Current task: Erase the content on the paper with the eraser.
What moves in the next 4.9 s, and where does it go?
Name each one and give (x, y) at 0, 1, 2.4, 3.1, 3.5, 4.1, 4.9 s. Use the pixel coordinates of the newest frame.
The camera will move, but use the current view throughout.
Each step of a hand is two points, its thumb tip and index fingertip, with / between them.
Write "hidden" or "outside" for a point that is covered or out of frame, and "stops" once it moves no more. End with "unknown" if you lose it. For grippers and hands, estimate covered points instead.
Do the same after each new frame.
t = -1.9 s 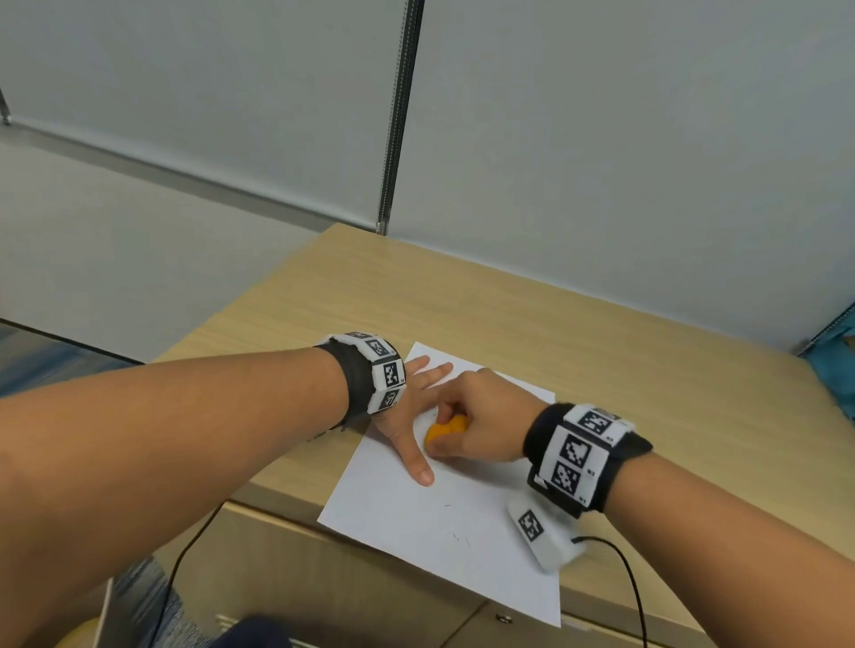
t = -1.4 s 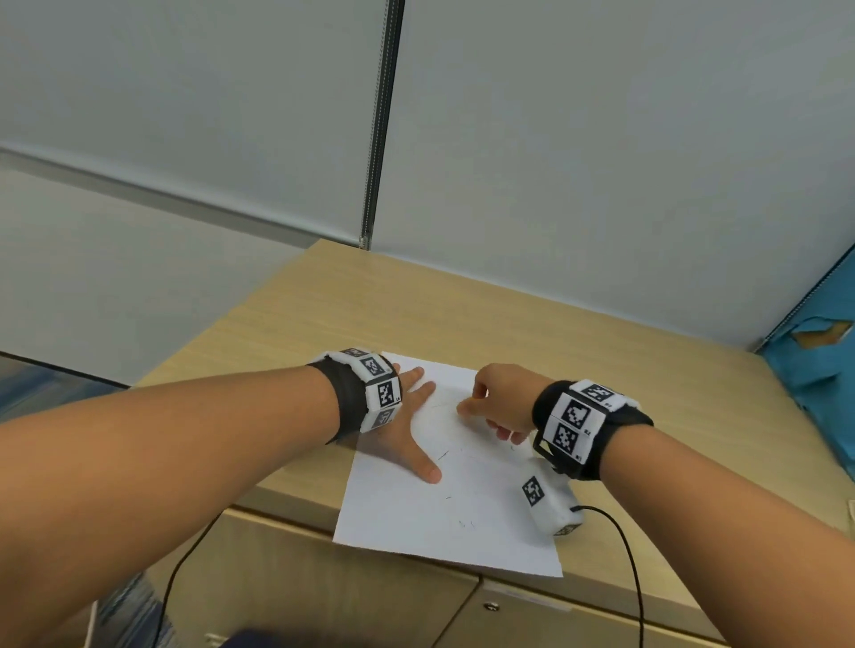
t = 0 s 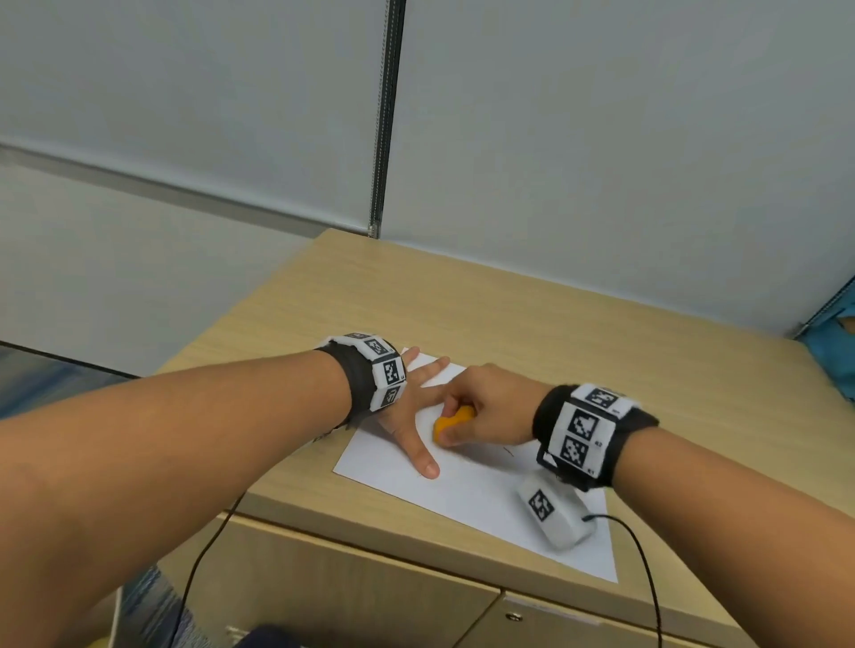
orange eraser: (453, 422) (463, 398) (453, 425) (465, 416) (454, 432) (462, 413) (475, 382)
left hand: (429, 474)/(458, 386) (427, 474)/(462, 380) (430, 484)/(467, 404) (433, 488)/(465, 394) (431, 485)/(464, 397) (433, 486)/(467, 391) (448, 438)/(418, 400)
right hand: (438, 432)/(453, 425) (449, 405)/(467, 403) (437, 433)/(456, 427) (456, 422)/(466, 423) (440, 446)/(454, 438) (457, 422)/(470, 421) (462, 384)/(483, 387)

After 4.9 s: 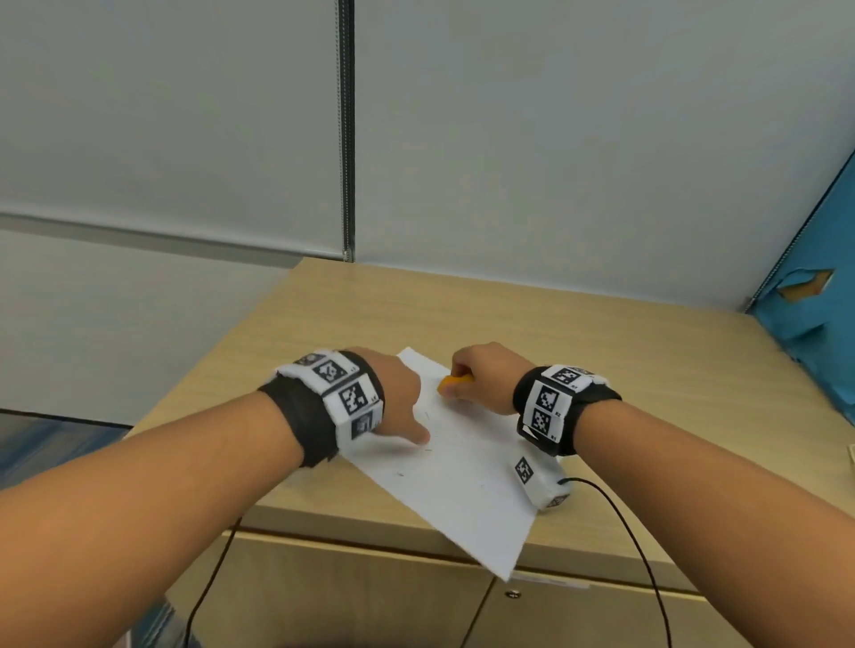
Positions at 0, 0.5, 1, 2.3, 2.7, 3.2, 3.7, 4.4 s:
white sheet of paper: (452, 454) (452, 462) (442, 455) (429, 452) (432, 476) (441, 485) (437, 478) (442, 485)
orange eraser: (453, 382) (431, 425) (440, 402) (464, 409) (450, 385) (441, 423) (454, 410) (434, 434)
left hand: (432, 434)/(402, 405) (421, 471)/(438, 409) (420, 473)/(442, 391) (439, 462)/(418, 391) (425, 468)/(401, 416) (431, 478)/(456, 402) stops
right hand: (440, 385)/(461, 386) (419, 439)/(435, 435) (427, 410)/(449, 408) (460, 411)/(480, 408) (437, 389)/(454, 388) (432, 430)/(449, 427) (441, 417)/(461, 418) (426, 437)/(439, 435)

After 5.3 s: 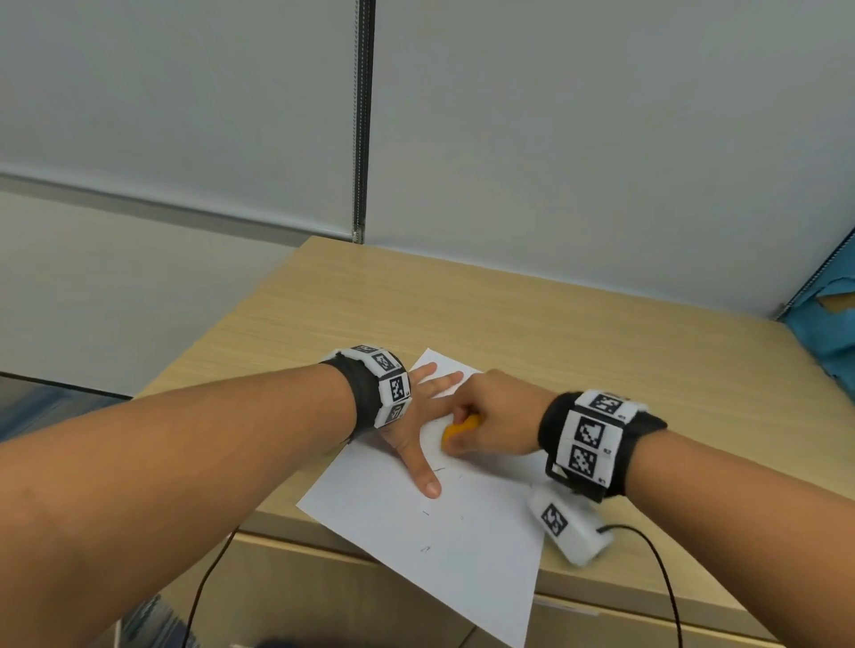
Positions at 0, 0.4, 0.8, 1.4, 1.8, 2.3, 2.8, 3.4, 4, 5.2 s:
orange eraser: (460, 429) (467, 410) (456, 443) (463, 439) (472, 411) (468, 446) (481, 409) (483, 414) (485, 425) (484, 413)
left hand: (430, 492)/(468, 398) (430, 489)/(469, 397) (429, 490)/(465, 402) (429, 488)/(469, 398) (431, 489)/(471, 390) (451, 488)/(474, 408) (452, 489)/(485, 395) stops
right hand: (446, 440)/(467, 435) (454, 425)/(471, 421) (441, 458)/(457, 449) (453, 448)/(469, 441) (458, 426)/(476, 417) (455, 461)/(468, 450) (467, 423)/(487, 417) (469, 432)/(486, 422) stops

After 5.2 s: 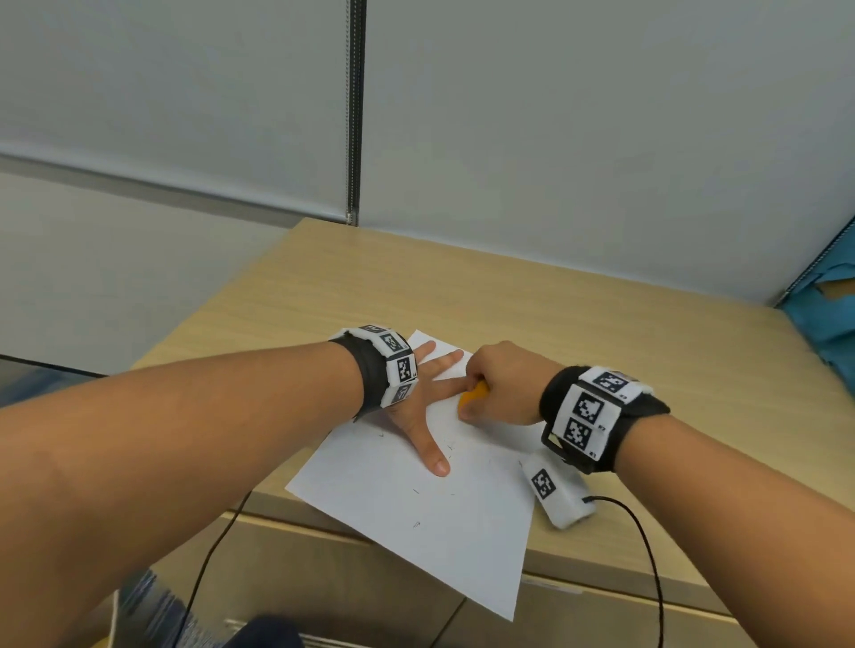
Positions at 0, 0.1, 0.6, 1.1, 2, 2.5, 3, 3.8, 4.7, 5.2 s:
orange eraser: (473, 395) (467, 407) (464, 396) (458, 389) (450, 414) (468, 412) (467, 392) (440, 403) (448, 382) (432, 416)
left hand: (437, 469)/(472, 375) (438, 468)/(471, 377) (438, 469)/(467, 379) (440, 469)/(463, 379) (439, 466)/(461, 390) (439, 466)/(470, 370) (394, 469)/(450, 372) (391, 470)/(447, 377) stops
right hand: (459, 412)/(477, 407) (455, 422)/(470, 415) (453, 414)/(470, 409) (447, 406)/(463, 403) (440, 431)/(455, 422) (457, 426)/(468, 416) (457, 402)/(478, 400) (427, 419)/(449, 416) (436, 394)/(462, 394) (420, 431)/(439, 425)

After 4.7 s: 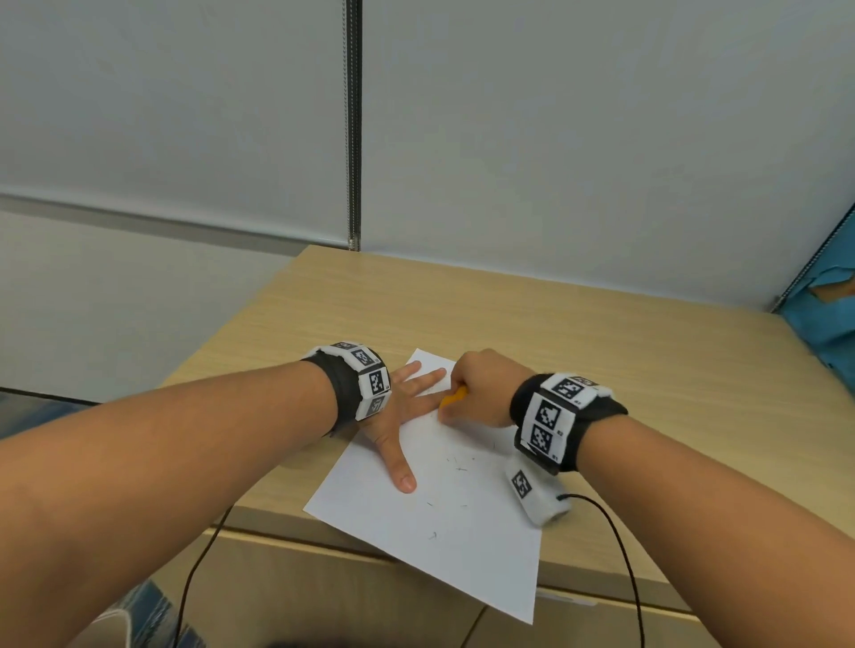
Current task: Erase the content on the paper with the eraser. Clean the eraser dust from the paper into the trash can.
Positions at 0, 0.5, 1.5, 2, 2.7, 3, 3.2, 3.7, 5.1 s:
white sheet of paper: (441, 476) (438, 479) (449, 468) (450, 468) (442, 470) (435, 473) (428, 463) (422, 464) (410, 461)
orange eraser: (453, 398) (439, 432) (526, 413) (512, 408) (480, 404) (533, 413) (540, 433) (501, 455) (592, 447)
left hand: (402, 486)/(452, 391) (401, 487)/(448, 396) (404, 477)/(452, 395) (452, 474)/(455, 396) (429, 519)/(451, 417) (386, 497)/(447, 417) (387, 464)/(451, 414) (432, 516)/(492, 427) (385, 487)/(462, 438)
right hand: (442, 410)/(467, 410) (428, 446)/(446, 440) (510, 413)/(533, 418) (500, 406)/(527, 407) (471, 409)/(492, 407) (527, 408)/(552, 420) (525, 425)/(544, 434) (491, 455)/(512, 451) (581, 431)/(601, 449)

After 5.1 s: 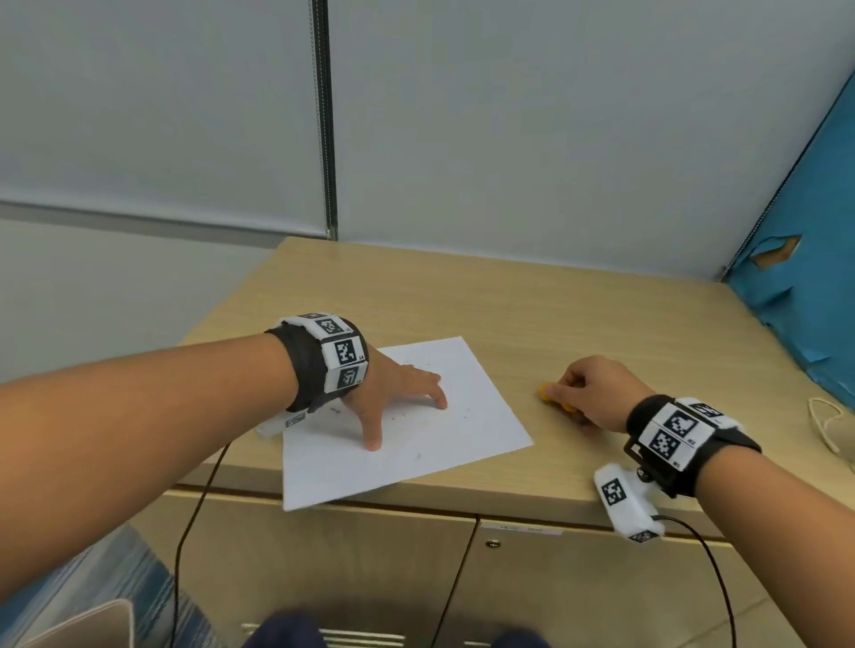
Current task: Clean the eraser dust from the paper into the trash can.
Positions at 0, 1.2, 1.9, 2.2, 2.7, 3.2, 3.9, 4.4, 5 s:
white sheet of paper: (394, 421) (379, 407) (343, 426) (252, 462) (75, 637) outside outside outside outside
left hand: (373, 444)/(440, 400) (310, 432)/(321, 408) (167, 406)/(163, 410) (12, 504)/(63, 510) outside outside outside outside outside
right hand: (546, 387)/(564, 401) (453, 390)/(468, 378) (445, 433)/(440, 415) (361, 472)/(352, 438) (200, 581)/(188, 560) (142, 635)/(134, 636) outside outside (120, 644)/outside

